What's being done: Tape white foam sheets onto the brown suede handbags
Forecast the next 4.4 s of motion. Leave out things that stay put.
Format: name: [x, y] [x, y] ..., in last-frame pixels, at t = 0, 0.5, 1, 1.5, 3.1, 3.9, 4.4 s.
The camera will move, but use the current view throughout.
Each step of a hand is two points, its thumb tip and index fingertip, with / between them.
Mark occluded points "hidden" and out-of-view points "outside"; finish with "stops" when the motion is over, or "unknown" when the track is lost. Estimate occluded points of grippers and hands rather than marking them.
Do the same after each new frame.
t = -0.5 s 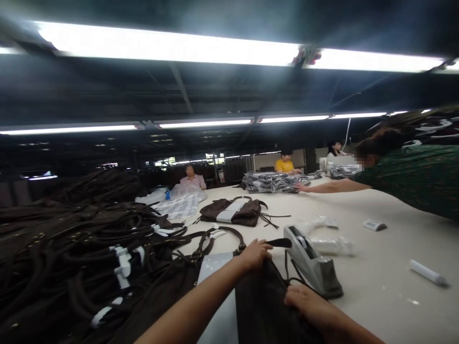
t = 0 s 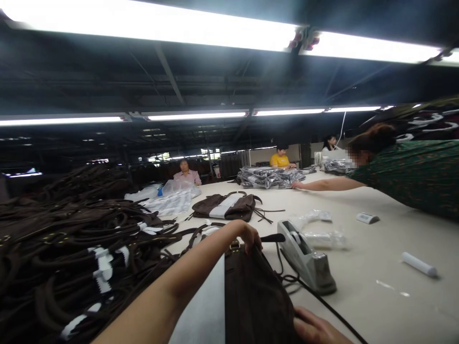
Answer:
brown suede handbag with white foam strip: [212, 301] [212, 309] [217, 313] [202, 318] [204, 335] outside outside
left hand: [258, 255]/[260, 252] [261, 254]/[261, 254] [270, 257]/[263, 259] [275, 253]/[273, 250] [128, 312]/[125, 324] [157, 271]/[150, 276] [152, 299]/[163, 276]
right hand: [288, 324]/[277, 323] [306, 335]/outside [309, 342]/[316, 316] outside/[285, 324] [291, 314]/[288, 314] [294, 325]/[287, 320] [288, 337]/[271, 308]

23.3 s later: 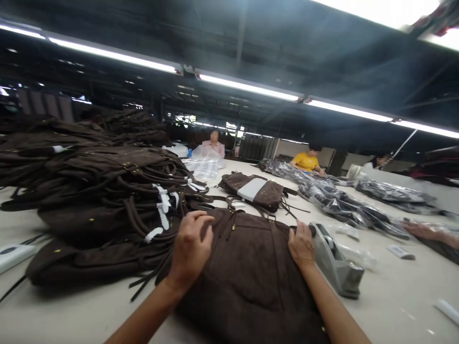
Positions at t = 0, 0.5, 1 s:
brown suede handbag: [244, 277] [241, 259] [236, 258]
left hand: [213, 229]/[217, 223] [202, 229]/[205, 230] [196, 224]/[200, 213]
right hand: [292, 233]/[294, 224] [225, 213]/[226, 213] [221, 216]/[220, 214]

